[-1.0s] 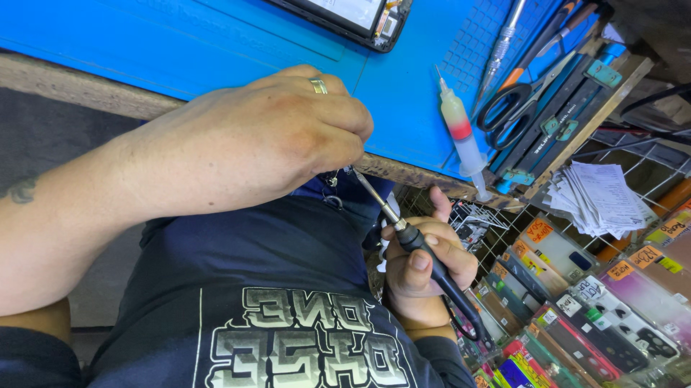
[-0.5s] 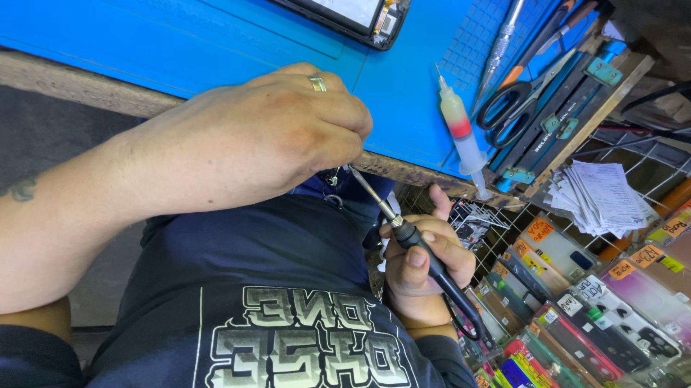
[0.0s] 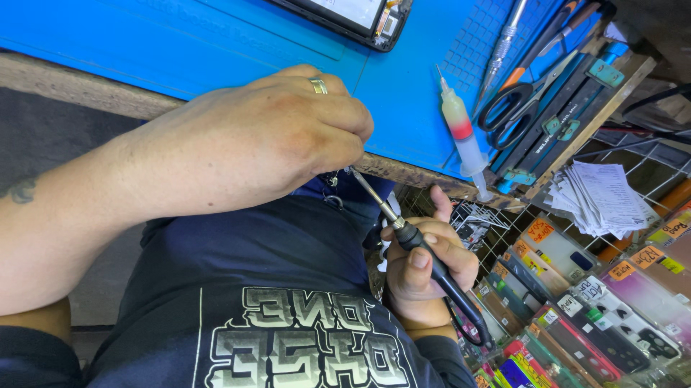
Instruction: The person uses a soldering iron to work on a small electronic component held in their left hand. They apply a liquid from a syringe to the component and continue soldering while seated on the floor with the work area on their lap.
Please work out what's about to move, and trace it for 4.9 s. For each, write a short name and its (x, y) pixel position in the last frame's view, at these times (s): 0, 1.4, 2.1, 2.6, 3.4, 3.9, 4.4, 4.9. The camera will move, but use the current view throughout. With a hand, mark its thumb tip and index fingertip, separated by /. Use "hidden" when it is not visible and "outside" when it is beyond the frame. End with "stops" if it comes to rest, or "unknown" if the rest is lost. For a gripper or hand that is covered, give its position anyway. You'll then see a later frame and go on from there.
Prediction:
black-handled soldering iron: (418, 248) (479, 237) (493, 276) (484, 286) (454, 299) (409, 252) (402, 240) (400, 237)
small dark circuit board: hidden (351, 176) (335, 259) (330, 301) (330, 292) (302, 195) (305, 173) (303, 174)
left hand: (329, 178)/(323, 168) (319, 184)/(342, 167) (301, 248)/(314, 270) (295, 288)/(306, 319) (286, 291)/(307, 305) (279, 202)/(286, 187) (280, 186)/(287, 177) (280, 188)/(283, 180)
right hand: (419, 253)/(435, 242) (482, 265)/(495, 242) (478, 302)/(514, 278) (482, 319)/(507, 283) (464, 320)/(475, 293) (407, 263)/(425, 241) (402, 249)/(416, 229) (400, 245)/(414, 228)

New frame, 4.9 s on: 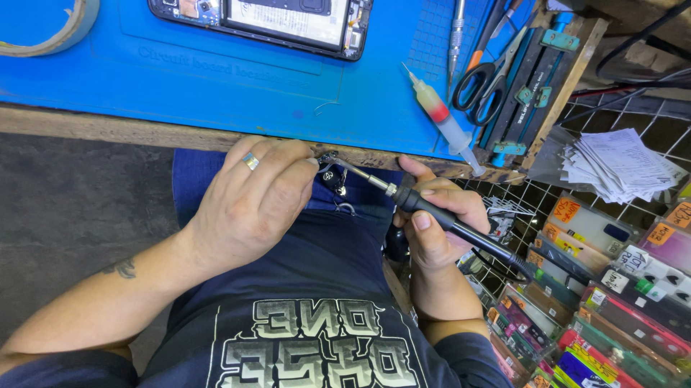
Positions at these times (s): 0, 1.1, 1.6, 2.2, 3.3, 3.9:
small dark circuit board: (326, 158) (317, 162) (313, 162) stops
left hand: (309, 176)/(311, 162) (296, 184)/(298, 171) (296, 184)/(296, 172) stops
right hand: (422, 212)/(432, 195) (425, 201)/(432, 186) (423, 203)/(432, 187) (430, 204)/(438, 190) (428, 197)/(434, 182) (433, 200)/(441, 184)

